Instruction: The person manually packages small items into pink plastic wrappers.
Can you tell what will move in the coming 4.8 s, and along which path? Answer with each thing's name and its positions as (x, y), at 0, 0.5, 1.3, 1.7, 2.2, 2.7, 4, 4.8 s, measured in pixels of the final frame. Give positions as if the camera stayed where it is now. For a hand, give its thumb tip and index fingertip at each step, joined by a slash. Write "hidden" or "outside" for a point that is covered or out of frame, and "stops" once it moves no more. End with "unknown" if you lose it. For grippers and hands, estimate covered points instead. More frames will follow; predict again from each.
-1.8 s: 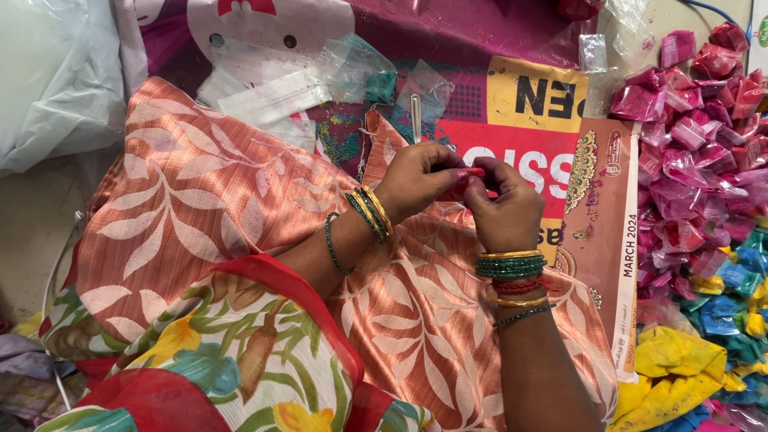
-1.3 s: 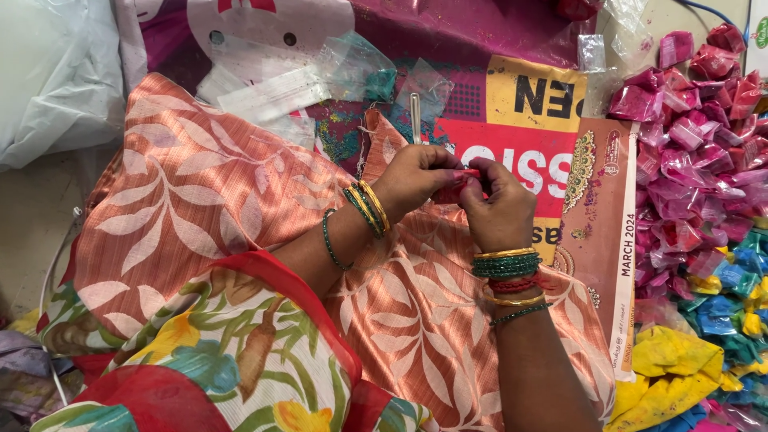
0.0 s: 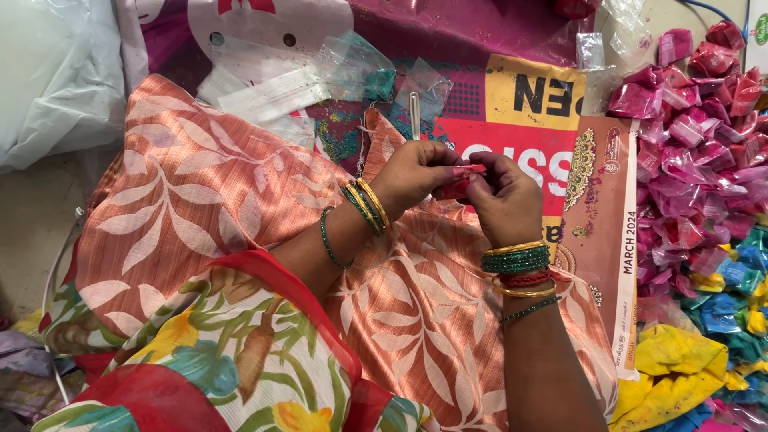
red powder packet in clear plastic: (457, 182) (456, 181) (447, 175) (443, 179) (461, 193) (459, 179) (446, 183) (465, 202)
left hand: (458, 170)/(464, 165) (454, 167)/(460, 164) (453, 166)/(443, 143) (450, 177)/(448, 134) (465, 194)/(480, 142) (465, 174)/(460, 133) (452, 174)/(451, 139) (472, 187)/(474, 150)
right hand: (472, 175)/(471, 157) (478, 177)/(472, 155) (472, 175)/(479, 171) (456, 196)/(465, 191) (485, 192)/(477, 200) (493, 175)/(498, 172) (461, 195)/(463, 197) (511, 203)/(505, 209)

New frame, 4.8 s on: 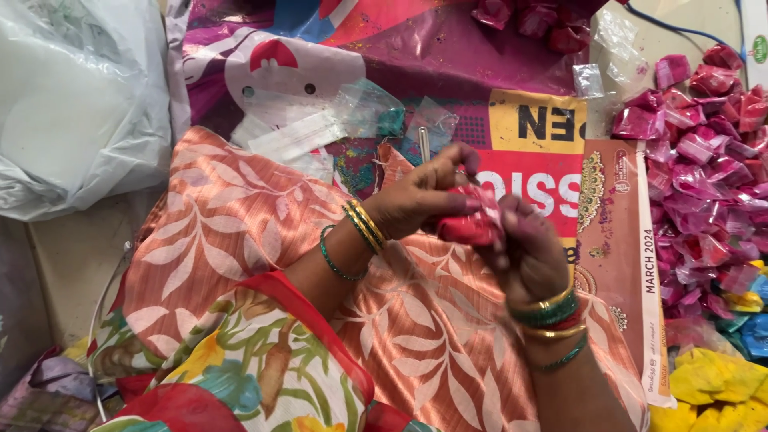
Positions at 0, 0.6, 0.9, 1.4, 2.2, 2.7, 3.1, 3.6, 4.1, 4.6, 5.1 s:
red powder packet in clear plastic: (469, 217) (460, 209) (459, 214) (474, 201) (467, 198) (461, 195) (463, 198) (460, 201) (457, 206) (454, 216) (455, 209)
left hand: (473, 203)/(474, 171) (462, 200)/(462, 166) (467, 207)/(468, 172) (471, 194)/(472, 162) (466, 180)/(473, 185) (467, 174)/(472, 180) (465, 183)/(469, 179) (463, 181)/(467, 182) (470, 186)/(469, 189) (466, 191)/(468, 198) (462, 188)/(468, 189)
right hand: (512, 216)/(507, 221) (477, 210)/(491, 211) (478, 211)/(479, 210) (512, 187)/(513, 184) (482, 201)/(492, 174) (483, 186)/(484, 182) (493, 187)/(494, 181) (488, 191)/(490, 188) (485, 197)/(489, 189) (477, 201)/(484, 192) (478, 195)/(478, 191)

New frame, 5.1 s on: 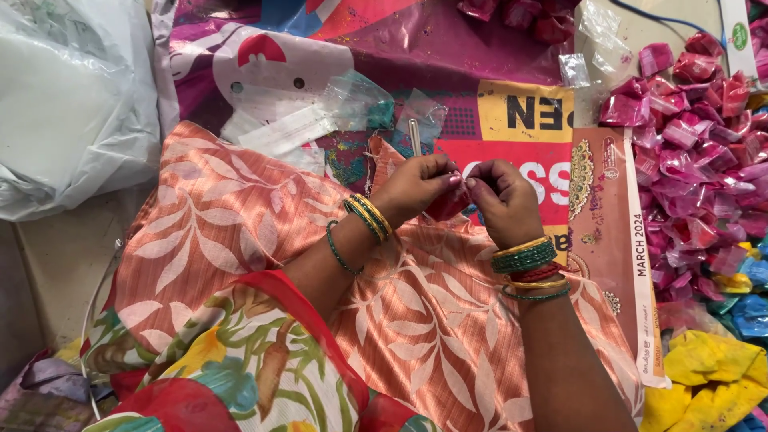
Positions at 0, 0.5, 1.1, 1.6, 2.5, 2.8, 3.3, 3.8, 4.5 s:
red powder packet in clear plastic: (450, 197) (443, 202) (450, 209) (430, 191) (444, 184) (454, 181) (446, 168) (446, 174) (435, 174)
left hand: (456, 176)/(462, 177) (451, 179)/(449, 180) (449, 186)/(442, 192) (431, 160)/(428, 173) (440, 159)/(441, 167) (466, 194)/(462, 159) (443, 149)/(431, 156) (438, 158)/(442, 156) (439, 159)/(433, 162)
right hand: (471, 181)/(471, 177) (459, 190)/(469, 182) (488, 176)/(495, 167) (486, 202)/(500, 201) (480, 161)/(471, 162) (488, 160)/(480, 159) (486, 143)/(467, 149) (478, 153)/(461, 159) (472, 158)/(475, 167)

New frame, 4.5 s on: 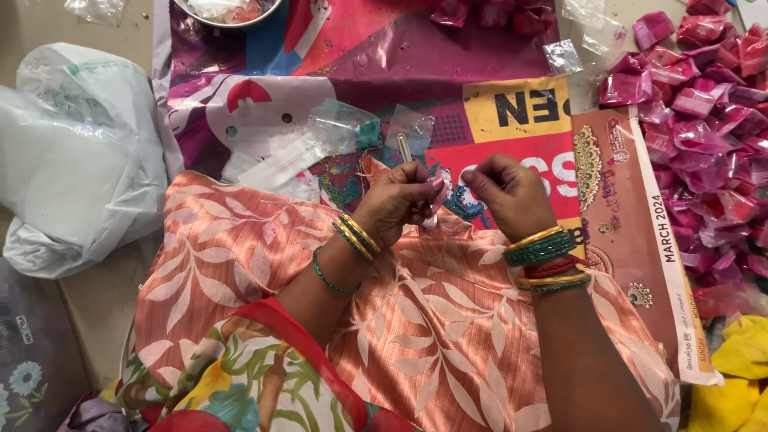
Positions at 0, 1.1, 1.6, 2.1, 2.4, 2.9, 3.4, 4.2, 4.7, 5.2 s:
red powder packet in clear plastic: (434, 196) (416, 197) (433, 186) (444, 198) (448, 169) (555, 123) (661, 14) (652, 23) stops
folded red powder packet: hidden hidden hidden hidden hidden hidden hidden (504, 113) (443, 167) (439, 165)
steel spoon: (406, 152) (406, 152) (406, 152) (406, 152) (406, 152) (406, 152) (406, 152) (406, 152) (406, 152) (427, 214)
left hand: (435, 180)/(430, 184) (412, 160)/(416, 164) (437, 213)/(431, 152) (424, 189)/(414, 148) (431, 184)/(420, 146) (444, 196)/(428, 140) (449, 180)/(437, 151) (444, 146)/(436, 126) (440, 160)/(445, 148) (426, 146)/(432, 149)
right hand: (466, 176)/(472, 183) (442, 222)/(437, 208) (442, 199)/(439, 184) (478, 201)/(475, 180) (457, 179)/(451, 169) (579, 126)/(574, 122) (657, 41)/(667, 26) (512, 131)/(515, 122) (466, 208)/(464, 199) (441, 219)/(436, 213)

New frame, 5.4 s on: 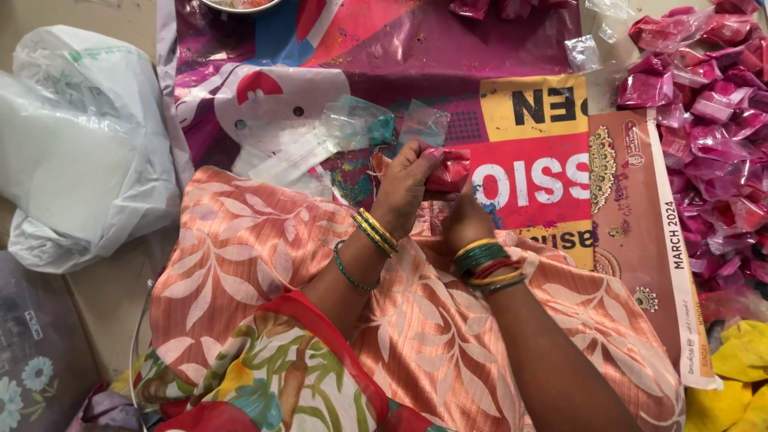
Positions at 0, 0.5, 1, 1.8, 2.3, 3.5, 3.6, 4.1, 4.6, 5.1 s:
folded red powder packet: (446, 170) (454, 179) (456, 181) (456, 184) (451, 188) (446, 184) (452, 182) stops
steel spoon: (445, 204) (486, 168) (496, 172) (489, 174) (481, 182) (480, 172) (485, 175) (485, 171) (485, 171) (489, 159)
left hand: (435, 148)/(440, 152) (445, 160)/(450, 161) (446, 162)/(449, 159) (444, 175)/(438, 171) (442, 179)/(439, 171) (440, 177)/(432, 173) (439, 173)/(433, 170) (444, 172)/(441, 168) (443, 173)/(440, 168) (449, 175)/(453, 170)
right hand: (452, 211)/(463, 183) (460, 178)/(465, 172) (477, 173)/(481, 169) (468, 174)/(475, 173) (468, 172)/(472, 174) (459, 174)/(465, 174) (468, 170)/(472, 171) stops

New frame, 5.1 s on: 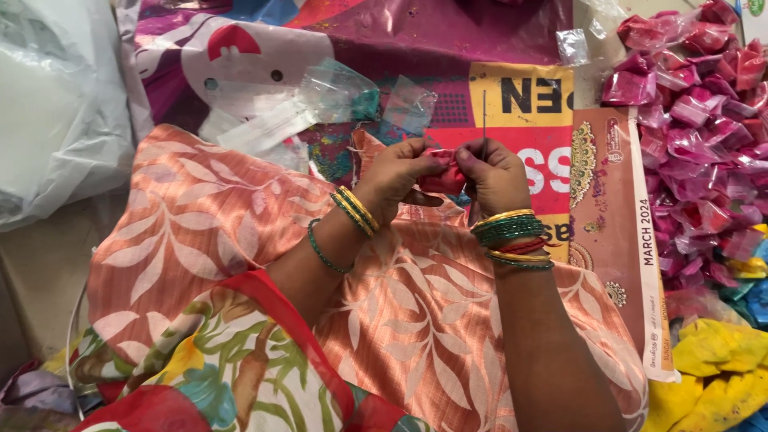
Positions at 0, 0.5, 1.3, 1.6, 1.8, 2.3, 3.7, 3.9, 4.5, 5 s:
steel spoon: (485, 144) (478, 149) (454, 147) (475, 148) (473, 147) (456, 154) (452, 152) (448, 151) (447, 148) (463, 137)
left hand: (441, 158)/(445, 154) (438, 150)/(438, 158) (439, 159)/(445, 163) (435, 155)/(440, 159) (436, 155)/(439, 160) (439, 163)/(444, 171) (438, 162)/(445, 169) (439, 162)/(449, 169) (440, 160)/(448, 169) (438, 155)/(446, 158)
right hand: (463, 151)/(463, 150) (460, 160)/(464, 155) (451, 168)/(460, 166) (459, 164)/(457, 164) (459, 168)/(456, 165) (453, 179)/(456, 178) (452, 177)/(461, 168) (450, 176)/(460, 164) (451, 176)/(458, 161) (461, 167)/(466, 158)

